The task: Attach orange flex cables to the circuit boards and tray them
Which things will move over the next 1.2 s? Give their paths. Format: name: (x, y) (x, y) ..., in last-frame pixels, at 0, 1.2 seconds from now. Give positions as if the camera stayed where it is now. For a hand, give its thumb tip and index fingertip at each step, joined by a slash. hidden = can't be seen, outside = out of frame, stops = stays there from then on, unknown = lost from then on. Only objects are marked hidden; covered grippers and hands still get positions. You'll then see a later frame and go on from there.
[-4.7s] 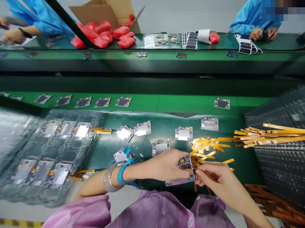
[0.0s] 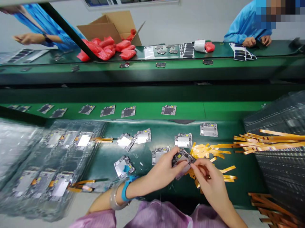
circuit board with silver shield: (183, 162) (177, 177)
orange flex cable: (200, 168) (194, 178)
left hand: (186, 162)/(182, 161) (188, 180)/(181, 178)
right hand: (195, 166)/(195, 163) (190, 178)/(192, 184)

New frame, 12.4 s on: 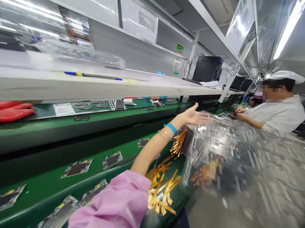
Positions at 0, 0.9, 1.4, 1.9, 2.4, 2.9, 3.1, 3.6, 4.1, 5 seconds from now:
clear plastic tray: (245, 171) (214, 126) (199, 121) stops
circuit board with silver shield: (112, 160) (112, 160) (112, 160) (136, 149) (122, 158) (131, 194) (134, 198) (139, 196) (133, 194) (130, 207)
orange flex cable: hidden hidden hidden hidden hidden (147, 175) (147, 179) (151, 179) (149, 180) (144, 190)
left hand: (204, 105)/(212, 118) (185, 117)/(185, 117) (179, 114)/(180, 114) (138, 146)/(136, 144) (126, 158)/(122, 156) (134, 190)/(129, 192) (139, 195)/(130, 202) (140, 196)/(136, 200) (138, 182)/(133, 189) (139, 191)/(126, 202)

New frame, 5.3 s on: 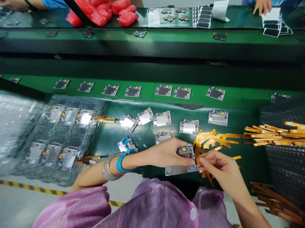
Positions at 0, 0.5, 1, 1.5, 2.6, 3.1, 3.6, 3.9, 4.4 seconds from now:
circuit board with silver shield: (183, 161) (183, 159) (187, 156) (201, 156) hidden hidden hidden hidden hidden
orange flex cable: (201, 164) (201, 163) (200, 161) (218, 156) hidden hidden hidden hidden hidden
circuit board with silver shield: (163, 91) (163, 91) (163, 91) (163, 91) (192, 93) (195, 89) (181, 123) (176, 137) (190, 156)
orange flex cable: hidden hidden hidden hidden hidden hidden hidden (194, 146) (209, 157)
left hand: (197, 164)/(180, 159) (197, 162)/(182, 158) (198, 162)/(188, 161) (208, 156)/(208, 159) (189, 97)/(191, 88) (197, 90)/(192, 89) (183, 125)/(178, 117) (178, 138)/(178, 127) (195, 157)/(186, 159)
right hand: (200, 159)/(203, 167) (199, 158)/(199, 162) (196, 162)/(195, 167) (223, 173)/(220, 165) unknown

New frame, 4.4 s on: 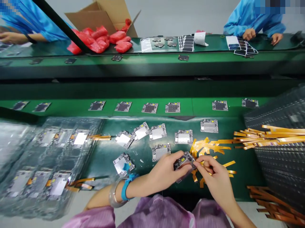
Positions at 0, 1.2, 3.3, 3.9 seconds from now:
circuit board with silver shield: (184, 165) (178, 176) hidden hidden
orange flex cable: (203, 165) (196, 176) outside hidden
circuit board with silver shield: (150, 108) (150, 108) (186, 106) (179, 129)
left hand: (190, 166)/(182, 169) (189, 178)/(180, 176) (185, 108)/(181, 105) (181, 128)/(176, 125)
right hand: (196, 163)/(197, 166) (192, 176)/(196, 182) unknown

